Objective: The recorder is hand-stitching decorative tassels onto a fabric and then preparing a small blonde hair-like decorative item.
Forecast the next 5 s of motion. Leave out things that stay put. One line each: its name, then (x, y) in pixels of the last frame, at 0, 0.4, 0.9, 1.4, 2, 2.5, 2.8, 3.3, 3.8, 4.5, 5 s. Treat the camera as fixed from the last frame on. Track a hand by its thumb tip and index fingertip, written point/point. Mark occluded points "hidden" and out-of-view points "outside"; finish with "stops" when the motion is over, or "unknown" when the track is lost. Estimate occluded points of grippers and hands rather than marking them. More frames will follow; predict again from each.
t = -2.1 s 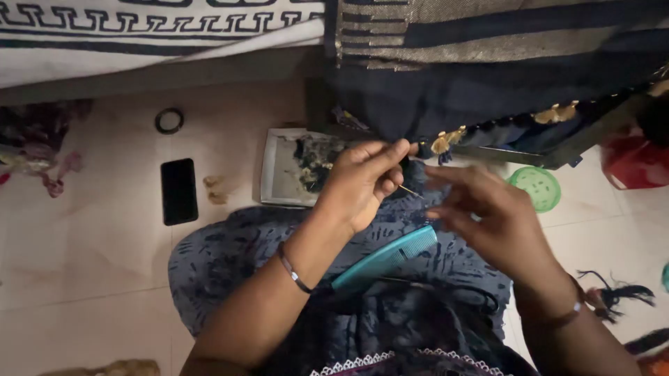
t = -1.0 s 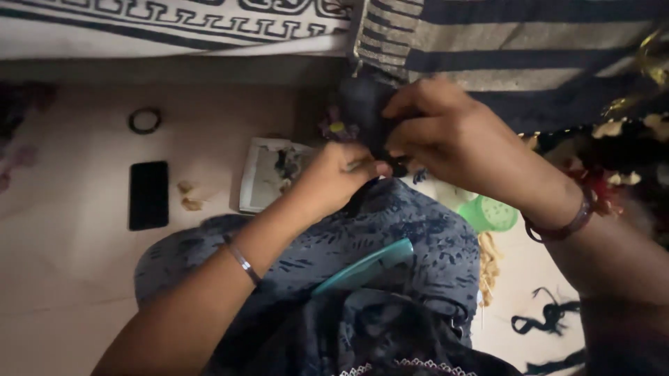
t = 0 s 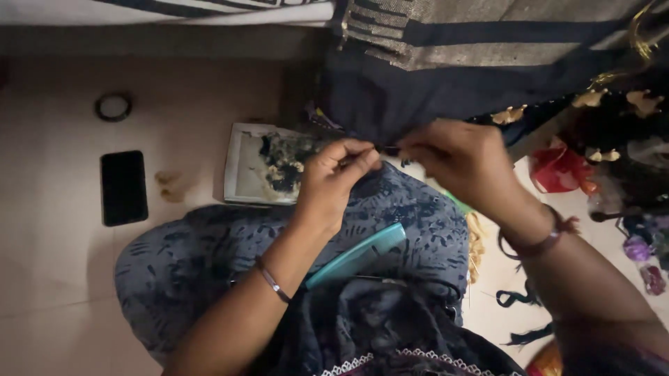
navy fabric with gold stripes and tassels: (465, 68) (474, 75) (447, 57) (485, 72) (452, 68) (450, 63) (450, 63) (441, 66) (447, 65) (442, 65) (440, 64)
needle threaded with dark tassel strands: hidden (353, 166) hidden hidden (373, 173) (366, 171) (362, 160) (361, 174) (360, 187) (364, 175) (368, 166)
thin gold thread: (387, 149) (380, 149) (372, 150) (375, 150) (378, 151) (379, 145) (369, 137) (384, 154) (364, 140) (373, 151) (377, 148)
left hand: (371, 156)/(374, 149) (376, 157)/(373, 151) (361, 149)/(363, 144) (364, 155)/(367, 151) (373, 151)/(367, 144) (376, 148)/(367, 147) (356, 141)/(348, 136) (373, 157)/(375, 151) (365, 153)/(362, 156) (371, 168)/(370, 165) (356, 146)/(372, 125)
right hand: (406, 154)/(404, 140) (381, 139)/(366, 127) (382, 158)/(385, 144) (366, 138)/(359, 122) (388, 140)/(384, 142) (385, 144)/(381, 144) (385, 145)/(385, 145) (393, 165)/(392, 154) (378, 158)/(370, 145) (393, 127)/(397, 123) (386, 156)/(389, 150)

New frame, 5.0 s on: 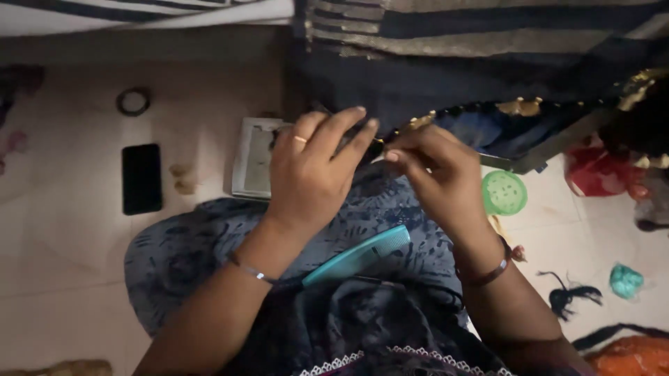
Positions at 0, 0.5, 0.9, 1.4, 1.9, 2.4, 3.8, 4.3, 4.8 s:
navy fabric with gold stripes and tassels: (444, 57) (447, 55) (441, 50) (447, 55) (447, 54) (443, 53) (468, 54) (448, 51) (462, 38)
black-handled metal scissors: (402, 284) (402, 284) (402, 284) (402, 284) (402, 284) hidden (471, 314) (430, 200) (491, 196)
needle threaded with dark tassel strands: (368, 165) (369, 159) (363, 168) (356, 178) (373, 174) (394, 169) (353, 181) (338, 188) (347, 166)
thin gold thread: (379, 146) (374, 142) (387, 140) (364, 129) (402, 153) (403, 147) (369, 106) (355, 128) hidden
left hand: (357, 145)/(371, 123) (364, 131)/(352, 138) (383, 140)/(382, 134) (361, 145)/(365, 143) (390, 150)/(386, 150) (381, 136)/(383, 139) (360, 113)/(355, 116) (345, 131)/(338, 138) (381, 98)/(378, 110)
right hand: (391, 154)/(393, 148) (413, 154)/(388, 143) (400, 158)/(396, 145) (382, 143)/(371, 131) (404, 171)/(399, 145) (442, 146)/(453, 146) (476, 339)/(469, 329) (469, 256)/(462, 251) (515, 248)/(513, 238)

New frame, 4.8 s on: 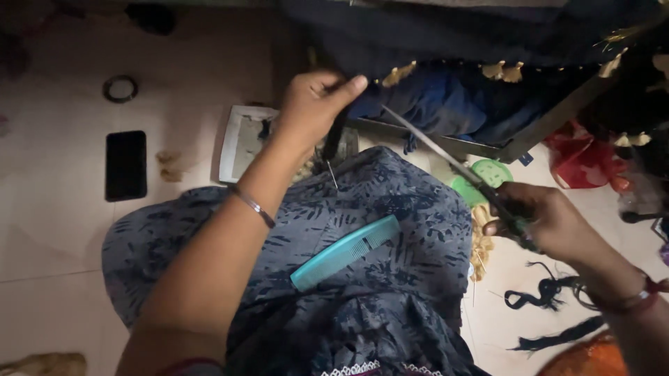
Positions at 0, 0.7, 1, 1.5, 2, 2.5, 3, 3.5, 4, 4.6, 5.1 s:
navy fabric with gold stripes and tassels: (439, 26) (439, 25) (435, 20) (435, 20) (435, 20) (449, 60) (419, 58) (416, 59) (420, 58) (437, 52) (446, 51)
black-handled metal scissors: (470, 178) (437, 133) (430, 165) (388, 272) stops
needle threaded with dark tassel strands: (331, 151) (332, 176) (335, 168) (296, 242) (295, 221) (383, 158) (353, 162) (352, 171) (357, 169) (381, 151) (376, 154)
left hand: (362, 82)/(360, 95) (353, 116)/(360, 119) (341, 149)/(346, 155) (283, 285)/(294, 293) (241, 257)/(256, 262) (393, 116)/(399, 128) (345, 130)/(351, 139) (345, 147)/(343, 132) (349, 147)/(351, 140) (355, 139)/(354, 139) (362, 127)/(360, 165)
right hand: (495, 229)/(492, 220) (456, 180)/(459, 139) (463, 209)/(468, 187) (433, 250)/(419, 244) (348, 188)/(338, 179) (456, 150)/(481, 119) (386, 149)/(380, 145) (383, 161)/(371, 159) (377, 155)/(368, 150) (430, 123)/(448, 113) (395, 132)/(401, 129)

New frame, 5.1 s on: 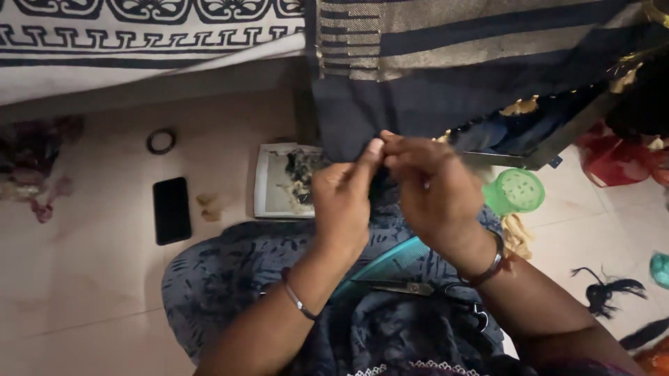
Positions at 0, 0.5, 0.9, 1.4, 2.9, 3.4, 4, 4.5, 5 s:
navy fabric with gold stripes and tassels: (444, 68) (439, 74) (444, 72) (439, 72) (440, 69) (444, 69) (451, 65) (441, 88) hidden
teal comb: (382, 266) (382, 266) (382, 266) (382, 266) (382, 266) (382, 266) (382, 266) (382, 266) (365, 281)
needle threaded with dark tassel strands: (385, 172) (398, 137) (394, 138) (392, 146) hidden (480, 202) (361, 183) (369, 185) (358, 167)
left hand: (370, 147)/(371, 183) (368, 144)/(361, 192) (367, 145)/(375, 173) (371, 149)/(369, 194) (353, 143)/(366, 165) (363, 172)/(368, 159) (364, 163)/(378, 163) (370, 131)/(363, 148) (370, 130)/(374, 126)
right hand: (400, 151)/(404, 148) (413, 119)/(427, 115) (412, 119)/(413, 121) (413, 119)/(422, 121) unknown

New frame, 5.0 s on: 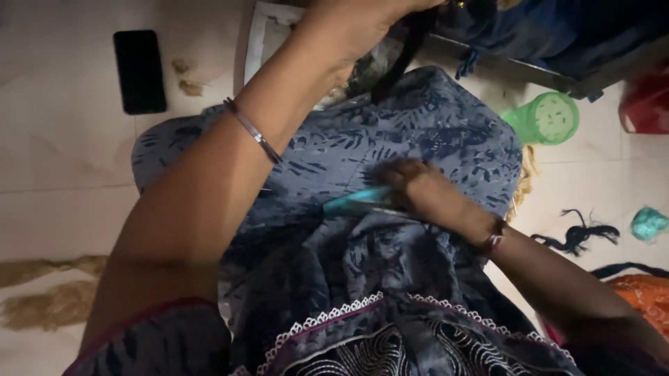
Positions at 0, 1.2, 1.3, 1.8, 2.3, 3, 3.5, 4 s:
teal comb: (371, 196) (520, 49) (505, 91) (420, 173) (394, 179) stops
needle threaded with dark tassel strands: (402, 54) (412, 37) (410, 60) (414, 61) (399, 107) (419, 69) (411, 61) (415, 76)
thin gold thread: hidden hidden hidden hidden hidden hidden outside (453, 38)
left hand: outside (436, 11)/(419, 29) (440, 6)/(432, 28) (430, 29)/(417, 60) (415, 69)/(408, 72) (421, 46)/(420, 52) (413, 46)/(410, 53) (432, 30)/(432, 43)
right hand: (392, 197)/(379, 177) (497, 79)/(488, 56) (486, 90)/(482, 74) (422, 181)/(415, 157) (438, 23)/(426, 37) (513, 82)/(518, 69) outside (460, 65)/(457, 46)

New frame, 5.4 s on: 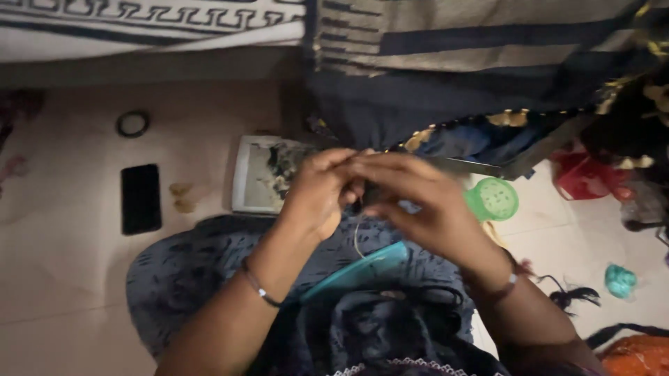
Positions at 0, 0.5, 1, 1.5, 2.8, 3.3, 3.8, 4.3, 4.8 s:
navy fabric with gold stripes and tassels: (444, 71) (435, 73) (456, 77) (487, 80) (451, 71) (467, 74) (448, 67) (447, 65) (452, 68)
needle threaded with dark tassel strands: (366, 198) (362, 178) (351, 189) (345, 201) (353, 176) (357, 176) stops
thin gold thread: (358, 232) (359, 198) (361, 198) (369, 164) (360, 162) (363, 156) (366, 150) (363, 147) (360, 156)
left hand: (360, 159)/(369, 163) (358, 150)/(367, 155) (364, 159)/(364, 170) (365, 170)/(368, 174) (352, 156)/(351, 152) (354, 151)/(355, 144) (363, 153)/(355, 146) (364, 153)/(355, 152) (363, 162)/(359, 151)
right hand: (370, 214)/(359, 170) (400, 222)/(396, 186) (415, 219)/(408, 188) (379, 154)/(364, 146) (400, 170)/(377, 163) (363, 134)/(363, 124) (378, 144)/(372, 147) (373, 143)/(368, 144) (374, 148)/(370, 147)

